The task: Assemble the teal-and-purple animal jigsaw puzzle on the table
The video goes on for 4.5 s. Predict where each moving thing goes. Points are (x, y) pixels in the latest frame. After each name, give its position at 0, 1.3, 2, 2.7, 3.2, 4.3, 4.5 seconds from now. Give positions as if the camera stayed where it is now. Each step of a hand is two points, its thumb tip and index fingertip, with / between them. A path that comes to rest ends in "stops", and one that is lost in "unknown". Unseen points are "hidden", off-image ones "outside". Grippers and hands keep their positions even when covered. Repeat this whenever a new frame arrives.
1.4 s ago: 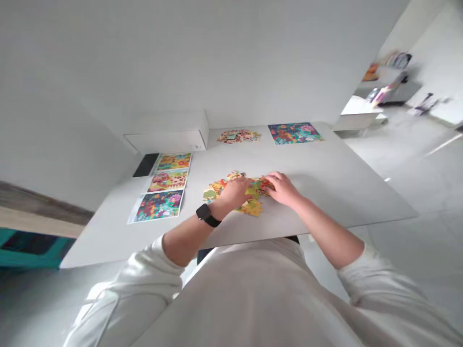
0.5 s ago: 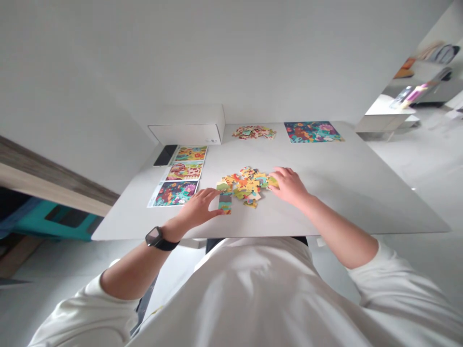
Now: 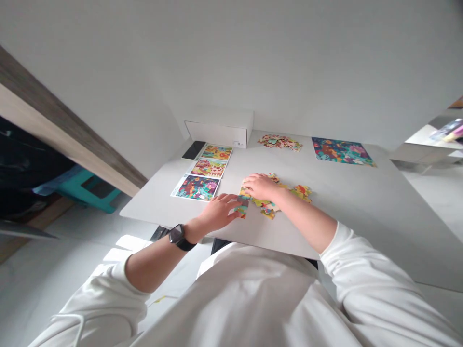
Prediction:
yellow-orange jigsaw pieces: (270, 197) (284, 198) (284, 192) (282, 191) (277, 194) (280, 191) (277, 193)
left hand: (238, 212)/(244, 205) (238, 209)/(239, 201) (251, 185)/(252, 178) (244, 185)/(244, 179) (259, 186)/(259, 182) (276, 210)/(283, 191) (272, 198)/(277, 187)
right hand: (245, 192)/(241, 189) (268, 187)/(267, 183) (259, 208)/(261, 199) (261, 206)/(263, 201) (286, 183)/(284, 185) (289, 203)/(283, 188) (288, 197)/(282, 187)

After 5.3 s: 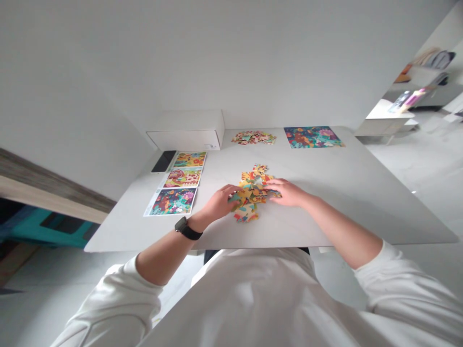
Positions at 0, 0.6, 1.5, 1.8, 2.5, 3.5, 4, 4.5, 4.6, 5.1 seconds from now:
yellow-orange jigsaw pieces: (252, 192) (258, 187) (262, 185) (257, 179) (232, 158) (233, 151) (238, 153) (236, 156) (232, 153) (232, 153)
left hand: (237, 202)/(242, 192) (273, 195)/(280, 185) (254, 205)/(255, 183) (246, 189)/(252, 176) (228, 172)/(229, 159) (228, 165)/(230, 154) (239, 147)/(235, 143) (237, 144)/(233, 143) (242, 143)/(239, 142) (292, 139)/(289, 135)
right hand: (270, 199)/(262, 191) (281, 197)/(274, 184) (272, 195)/(270, 174) (265, 199)/(264, 172) (241, 176)/(236, 155) (237, 168)/(240, 153) (243, 151)/(242, 142) (298, 132)/(296, 130) (307, 134)/(307, 131) (329, 139)/(331, 138)

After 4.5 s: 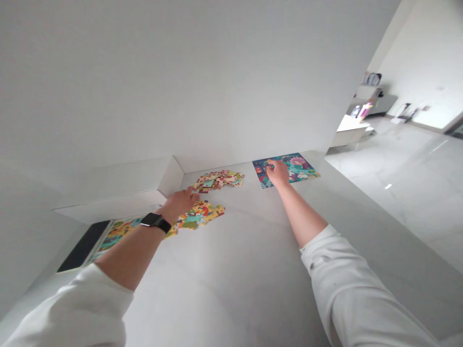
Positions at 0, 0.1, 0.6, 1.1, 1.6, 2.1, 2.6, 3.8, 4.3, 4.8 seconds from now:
teal-and-purple animal jigsaw puzzle: (285, 170) (284, 170) (281, 170) (283, 174) (284, 236) (219, 292) (228, 269) (225, 301) (230, 293) (234, 289)
left hand: (200, 194)/(196, 191) (206, 192)/(203, 189) (264, 175)/(261, 170) (274, 177)/(268, 172) (258, 271)/(259, 252) outside/(180, 327) (194, 254)/(193, 239) (198, 238)/(189, 248) (188, 231)/(181, 241) (220, 246)/(220, 242)
right hand: (269, 167)/(267, 163) (279, 167)/(279, 163) (304, 168)/(306, 166) (307, 175)/(306, 174) (324, 245)/(321, 236) (270, 277)/(268, 258) (248, 228)/(247, 221) (239, 228)/(252, 233) (231, 248)/(234, 236) (227, 241)/(230, 238)

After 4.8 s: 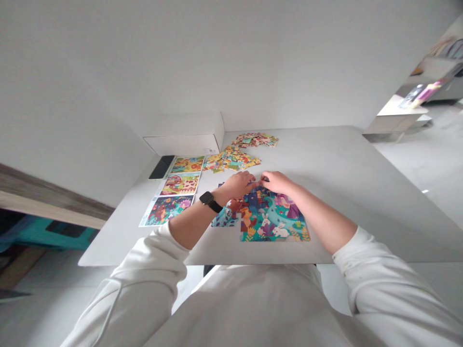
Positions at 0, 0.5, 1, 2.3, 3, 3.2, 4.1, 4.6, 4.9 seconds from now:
left hand: (255, 183)/(253, 183) (262, 186)/(256, 187) (258, 169)/(257, 172) (223, 207)/(221, 194) (232, 188)/(231, 183) (260, 208)/(263, 195) (267, 210)/(266, 212) (270, 229)/(270, 213) (270, 231)/(275, 221)
right hand: (259, 183)/(261, 183) (265, 176)/(265, 180) (257, 181)/(258, 176) (292, 213)/(292, 198) (290, 204)/(293, 196) (290, 193)/(290, 188) (277, 225)/(273, 210) (297, 213)/(289, 214) (308, 208)/(290, 200)

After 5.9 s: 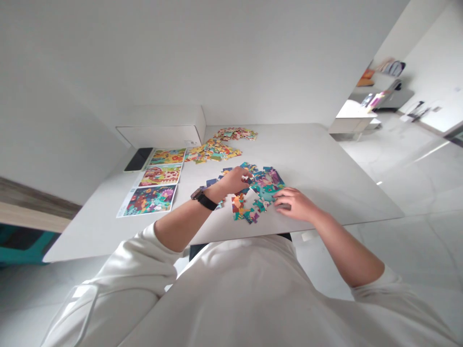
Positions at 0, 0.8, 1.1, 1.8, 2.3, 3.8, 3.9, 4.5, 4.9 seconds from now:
left hand: (246, 185)/(251, 179) (250, 204)/(256, 194) (250, 205)/(254, 194) (247, 205)/(256, 190) (243, 194)/(249, 183) (240, 188)/(249, 183) (238, 190)/(246, 183) (233, 187)/(240, 186) (230, 181)/(236, 177)
right hand: (277, 208)/(274, 207) (270, 188)/(264, 182) (261, 183)/(259, 178) (263, 175)/(264, 174) (262, 183)/(262, 179) (256, 193)/(256, 186) (257, 190)/(255, 185) (240, 187)/(238, 179) (243, 177)/(242, 176)

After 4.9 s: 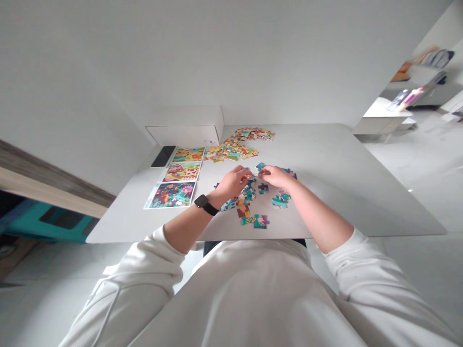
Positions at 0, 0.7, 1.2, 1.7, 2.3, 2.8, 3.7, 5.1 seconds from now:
teal-and-purple animal jigsaw puzzle: (255, 193) (254, 192) (257, 190) (261, 188) (262, 189) (254, 191) (259, 189) (267, 183)
left hand: (246, 181)/(252, 177) (231, 184)/(231, 175) (218, 211)/(220, 189) (213, 212)/(220, 189) (213, 204)/(215, 189) (223, 205)/(222, 187) (254, 218)/(254, 204) (258, 188)/(258, 175)
right hand: (259, 178)/(258, 176) (254, 194)/(249, 190) (240, 213)/(238, 205) (233, 201)/(229, 193) (221, 196)/(215, 194) (261, 183)/(254, 179) (255, 203)/(252, 196) (280, 198)/(281, 182)

